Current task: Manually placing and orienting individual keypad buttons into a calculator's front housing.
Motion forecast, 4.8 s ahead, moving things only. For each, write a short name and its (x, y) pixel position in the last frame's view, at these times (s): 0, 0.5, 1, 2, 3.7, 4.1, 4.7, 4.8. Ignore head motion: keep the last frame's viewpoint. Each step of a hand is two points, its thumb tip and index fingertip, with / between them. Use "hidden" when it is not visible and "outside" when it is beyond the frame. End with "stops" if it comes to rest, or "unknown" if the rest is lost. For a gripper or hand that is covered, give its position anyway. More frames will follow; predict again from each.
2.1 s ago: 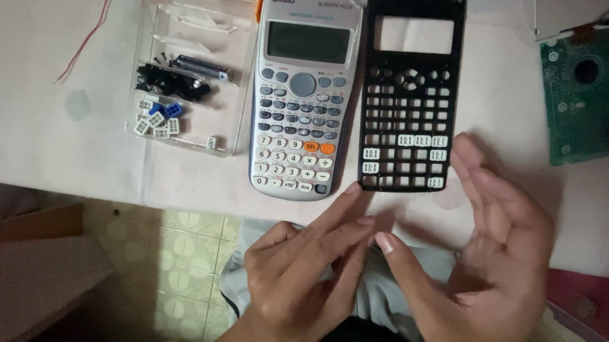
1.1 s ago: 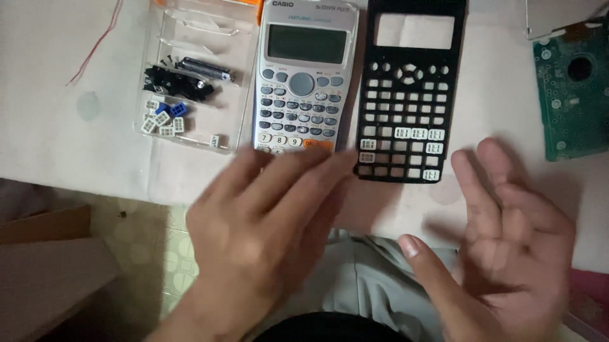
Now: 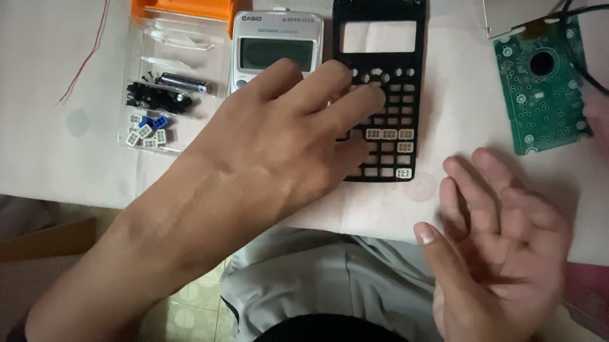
white multiplication key: hidden hidden hidden (381, 283) hidden (342, 141) stops
left hand: (334, 126)/(330, 156) (348, 118)/(329, 161) (372, 117)/(344, 147) (350, 256)/(349, 254) unknown
right hand: (423, 231)/(508, 196) (419, 235)/(498, 193) (423, 232)/(486, 202) (406, 333)/(409, 278) unknown

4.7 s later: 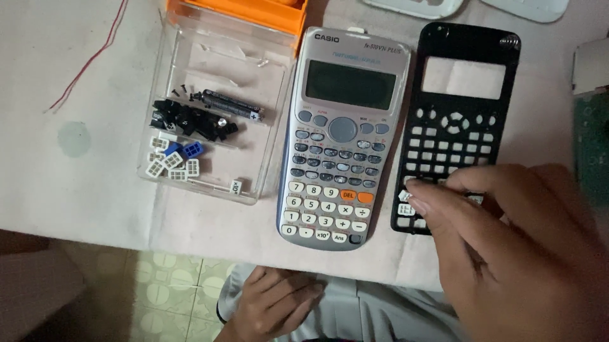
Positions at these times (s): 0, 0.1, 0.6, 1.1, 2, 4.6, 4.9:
left hand: (319, 292)/(316, 288) (318, 293)/(316, 289) (317, 293)/(316, 288) (316, 292)/(316, 288) (317, 287)/(315, 286) (224, 213)/(230, 212) (195, 191)/(235, 197)
right hand: (423, 195)/(421, 189) (418, 198)/(422, 189) (411, 193)/(424, 187) (417, 185)/(428, 188) (444, 199)/(426, 194) unknown

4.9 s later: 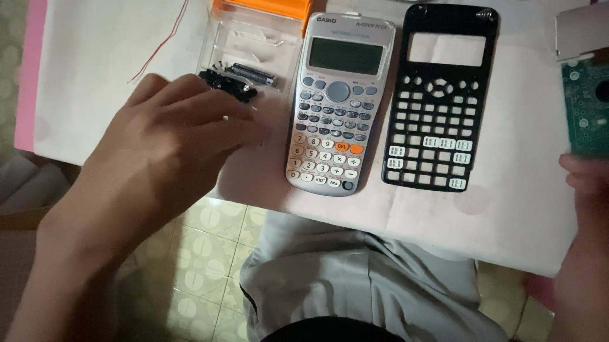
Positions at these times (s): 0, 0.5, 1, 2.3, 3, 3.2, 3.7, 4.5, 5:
white x10 exponent key: hidden hidden hidden (421, 270) (432, 184) (428, 183) (466, 197) outside (431, 180)
left hand: (225, 130)/(253, 136) (231, 110)/(245, 146) (249, 143)/(245, 151) (403, 294)/(407, 264) (327, 266)/(333, 266) stops
right hand: (575, 165)/(570, 158) (577, 174)/(568, 165) (572, 187)/(557, 172) (440, 311)/(429, 257) (427, 185)/(453, 167) (423, 182)/(449, 165) (463, 190)/(470, 183) (571, 213)/(575, 195) (429, 178)/(446, 166)

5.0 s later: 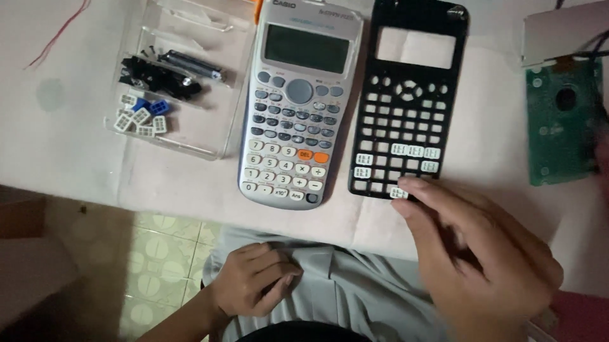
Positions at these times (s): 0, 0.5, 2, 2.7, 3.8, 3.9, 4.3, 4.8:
white keypad button: (159, 123) (159, 123) (159, 123) hidden (413, 322) (417, 326) (421, 341) (411, 326)
left hand: (288, 274)/(298, 274) (288, 273)/(298, 271) (162, 118)/(139, 144) (167, 131)/(166, 148) (401, 321)/(407, 310) (403, 323)/(409, 316) (409, 336)/(417, 321) (399, 324)/(418, 310)
right hand: (397, 190)/(415, 179) (390, 190)/(408, 178) (440, 197)/(438, 193) (446, 199)/(448, 195) outside/(416, 310) outside/(412, 309) outside/(414, 317) outside/(409, 308)

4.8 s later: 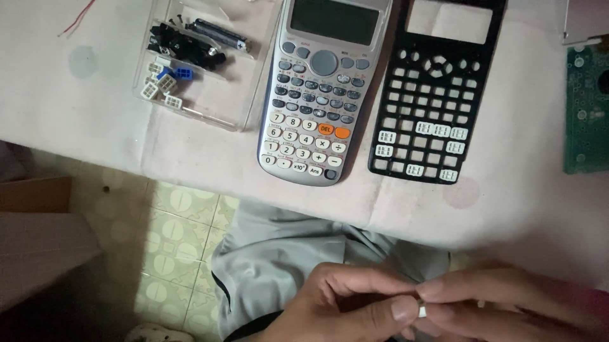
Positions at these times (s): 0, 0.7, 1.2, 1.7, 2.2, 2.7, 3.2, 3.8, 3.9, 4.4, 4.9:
white keypad button: (422, 311) (427, 174) (395, 160) (387, 157) (390, 157) (392, 157) (390, 156) (391, 156) stops
left hand: (408, 309)/(429, 298) (343, 280)/(346, 282) (307, 259)/(310, 257) stops
right hand: outside/(419, 297) (429, 187)/(444, 166) (400, 167)/(415, 147) (401, 177)/(410, 154) (408, 170)/(405, 146) (405, 181)/(424, 118) (401, 174)/(411, 116) (404, 173)/(414, 112) (405, 174)/(413, 111) (408, 173)/(412, 115) (409, 167)/(408, 151)

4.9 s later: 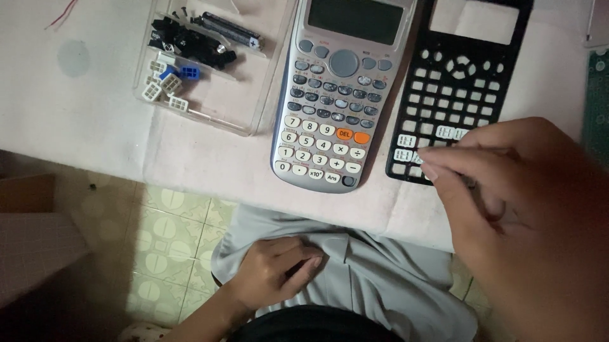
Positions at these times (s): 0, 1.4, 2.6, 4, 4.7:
white keypad button: (419, 158) (446, 168) (423, 158) stops
right hand: (432, 167)/(432, 150) (439, 172)/(457, 155) (445, 157)/(443, 149) (449, 207)/(562, 30) (442, 195)/outside

